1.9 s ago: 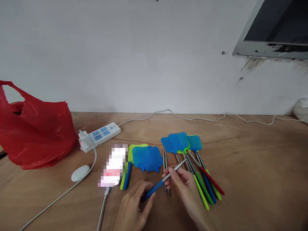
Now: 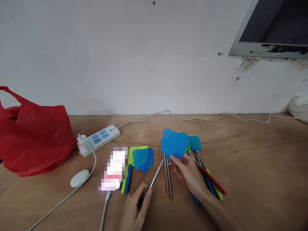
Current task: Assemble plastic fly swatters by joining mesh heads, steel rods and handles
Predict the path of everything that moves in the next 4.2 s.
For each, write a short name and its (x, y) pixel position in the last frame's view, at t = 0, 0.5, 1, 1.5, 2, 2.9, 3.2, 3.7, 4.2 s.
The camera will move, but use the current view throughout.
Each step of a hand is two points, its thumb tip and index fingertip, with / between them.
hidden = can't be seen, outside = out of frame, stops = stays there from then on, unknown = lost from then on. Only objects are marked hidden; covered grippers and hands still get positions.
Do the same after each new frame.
blue swatter handle: (143, 199) (147, 198) (151, 199) (152, 198) (151, 196) (146, 205) (147, 204) (139, 194) (147, 190)
steel rod: (157, 174) (165, 177) (168, 181) (168, 181) (168, 181) (170, 184) (171, 183) (173, 177) (169, 179)
blue mesh swatter head: (174, 144) (184, 148) (192, 158) (192, 158) (197, 161) (204, 157) (209, 156) (214, 158) (201, 167)
left hand: (152, 189)/(150, 200) (156, 192)/(156, 197) (158, 192)/(158, 194) (159, 193)/(160, 197) (158, 191)/(158, 195) (156, 197)/(150, 210) (154, 198)/(152, 204) (145, 191)/(141, 200) (152, 190)/(147, 196)
right hand: (171, 155)/(172, 160) (178, 160)/(177, 164) (181, 169)/(181, 174) (183, 169)/(181, 175) (182, 167)/(183, 174) (184, 166)/(185, 169) (191, 162)/(189, 166) (202, 157)/(195, 164) (187, 166)/(177, 172)

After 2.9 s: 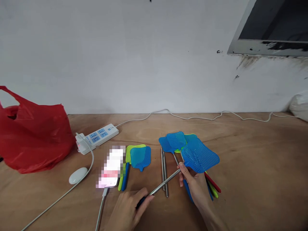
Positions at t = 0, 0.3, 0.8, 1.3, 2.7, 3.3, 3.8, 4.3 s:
blue swatter handle: (141, 202) (142, 201) (134, 191) (142, 188) (185, 189) (185, 195) stops
steel rod: (165, 182) (167, 181) (168, 175) (165, 176) (177, 163) (176, 160) stops
blue mesh swatter head: (199, 156) (204, 155) (209, 157) (196, 165) (174, 142) stops
blue swatter handle: (125, 176) (125, 176) (125, 176) (125, 176) (125, 176) (125, 176) (133, 178) (143, 188)
steel rod: (166, 175) (166, 175) (166, 175) (166, 175) (166, 175) (166, 175) (167, 170) (179, 172)
left hand: (151, 195)/(145, 207) (149, 195)/(148, 202) (141, 189)/(137, 198) (147, 188)/(143, 194) (143, 184)/(143, 174) (131, 181)/(135, 175) (129, 187)/(134, 182) (136, 194)/(141, 184)
right hand: (179, 165)/(181, 168) (186, 160)/(184, 165) (197, 156)/(190, 162) (182, 164)/(172, 171) (182, 158)/(183, 160) (169, 168)/(170, 169) (169, 172)/(171, 174) (178, 168)/(181, 174)

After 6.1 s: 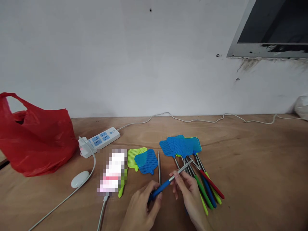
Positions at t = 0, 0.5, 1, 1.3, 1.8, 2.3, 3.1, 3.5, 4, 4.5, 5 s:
blue swatter handle: (160, 189) (168, 187) (139, 189) (137, 190) (139, 191) (141, 200) (144, 203) (143, 203) (144, 202) (143, 201) (147, 198)
steel rod: (181, 170) (190, 167) (148, 164) (146, 167) (148, 169) (157, 175) (162, 180) stops
blue mesh swatter head: (147, 161) (147, 161) (147, 161) (147, 161) (148, 160) (181, 145) (184, 153) (183, 152) (183, 155) (182, 157) (185, 157)
left hand: (158, 194)/(160, 194) (153, 184)/(160, 179) (140, 190)/(140, 183) (140, 188)/(142, 200) (142, 188)/(142, 204) (148, 193)/(147, 210) (152, 197)/(149, 212) (152, 196)/(148, 212) (153, 197)/(148, 212) (152, 195)/(146, 210) (152, 195)/(155, 198)
right hand: (175, 172)/(170, 178) (184, 168)/(179, 173) (165, 174)/(158, 168) (153, 177)/(150, 162) (161, 171)/(152, 161) (181, 154)/(181, 159) (179, 161)/(177, 160) (177, 162)/(177, 161) (178, 164)/(177, 163) (175, 167)/(173, 168) (173, 172)/(170, 172)

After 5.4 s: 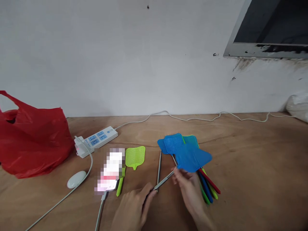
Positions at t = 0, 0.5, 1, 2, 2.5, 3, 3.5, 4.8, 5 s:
blue swatter handle: (147, 197) (135, 199) (139, 195) (175, 194) (177, 197) (176, 194) stops
steel rod: (164, 180) (167, 176) (162, 180) (176, 163) (173, 166) hidden hidden hidden hidden
blue mesh swatter head: (193, 158) (209, 152) (192, 164) (173, 144) (170, 146) stops
lime green swatter handle: (120, 183) (120, 183) (120, 183) (120, 183) (120, 183) (120, 183) (127, 176) (144, 186) (146, 188)
steel rod: (159, 170) (159, 170) (159, 170) (159, 170) (159, 170) (159, 170) (159, 170) (168, 166) (166, 161)
left hand: (152, 191)/(152, 199) (141, 197)/(141, 195) (148, 193)/(146, 201) (143, 187)/(144, 178) (142, 188)/(144, 182) (141, 191)/(144, 186) (141, 192)/(144, 189) (142, 194)/(148, 187) (144, 196)/(150, 186)
right hand: (176, 168)/(176, 171) (194, 156)/(189, 160) (177, 167)/(170, 173) (173, 163)/(173, 162) (176, 166)/(172, 161) (165, 172)/(156, 165) (164, 172)/(156, 169) (166, 158)/(166, 154) (167, 157)/(165, 157)

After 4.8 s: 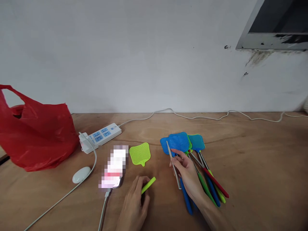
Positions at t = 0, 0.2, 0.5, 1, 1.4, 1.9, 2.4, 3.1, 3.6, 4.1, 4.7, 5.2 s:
lime green swatter handle: (148, 185) (151, 188) (148, 187) (149, 186) (149, 186) (151, 186) (151, 186) (149, 185) (152, 186) (153, 186) (171, 199) (189, 204)
steel rod: (173, 166) (171, 160) (172, 161) (167, 163) (164, 166) (165, 167) (172, 164) (172, 164) (171, 167) (170, 169) (181, 162) (182, 164)
lime green mesh swatter head: (140, 153) (140, 153) (140, 153) (140, 153) (140, 153) (140, 153) (140, 153) (140, 153) (140, 153) (140, 153) (140, 153) (151, 177)
left hand: (145, 193)/(151, 185) (147, 194)/(154, 185) (148, 191)/(153, 184) (150, 188)/(154, 188) (150, 189)/(154, 188) (151, 189)/(155, 190) (149, 191)/(154, 192) (148, 188)/(151, 189) (152, 188)/(154, 193) (153, 189)/(157, 191) (146, 173)/(146, 163) (147, 179)/(148, 167)
right hand: (171, 157)/(171, 152) (172, 157)/(170, 156) (173, 156)/(170, 158) (165, 162)/(163, 166) (157, 170)/(155, 174) (166, 160)/(164, 165) (183, 151)/(180, 155) (182, 150)/(180, 157) (177, 156)/(175, 163) (173, 161)/(170, 168) (180, 159)/(176, 168) (180, 159)/(178, 171)

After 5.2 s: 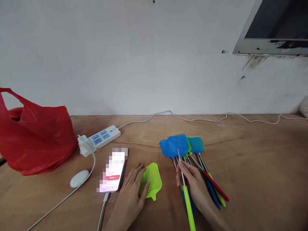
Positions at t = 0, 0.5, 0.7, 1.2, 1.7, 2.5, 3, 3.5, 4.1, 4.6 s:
lime green swatter handle: (189, 209) (189, 209) (191, 209) (208, 212) (212, 213) (201, 216) (171, 204) (174, 199) (176, 200) (184, 196)
steel rod: (181, 167) (181, 169) (182, 169) (179, 173) (178, 182) (175, 190) (172, 169) (172, 169) (172, 169) (177, 168)
lime green mesh swatter head: (151, 180) (151, 185) (152, 184) (147, 161) (146, 159) (147, 165) (170, 139) (170, 142) stops
left hand: (147, 183)/(148, 170) (151, 204)/(147, 184) (149, 198)/(149, 177) (148, 161)/(144, 146) (146, 157)/(143, 144) (149, 161)/(148, 148) (145, 155)/(148, 160) (152, 166)/(148, 177) (151, 168)/(148, 179) (151, 170)/(148, 180)
right hand: (180, 162)/(177, 174) (178, 164)/(178, 176) (178, 164)/(178, 176) (173, 165)/(168, 162) (169, 174)/(164, 171) (163, 178)/(161, 183) (170, 155)/(169, 161) (170, 157)/(173, 165) (171, 159)/(173, 162) (173, 157)/(174, 158)

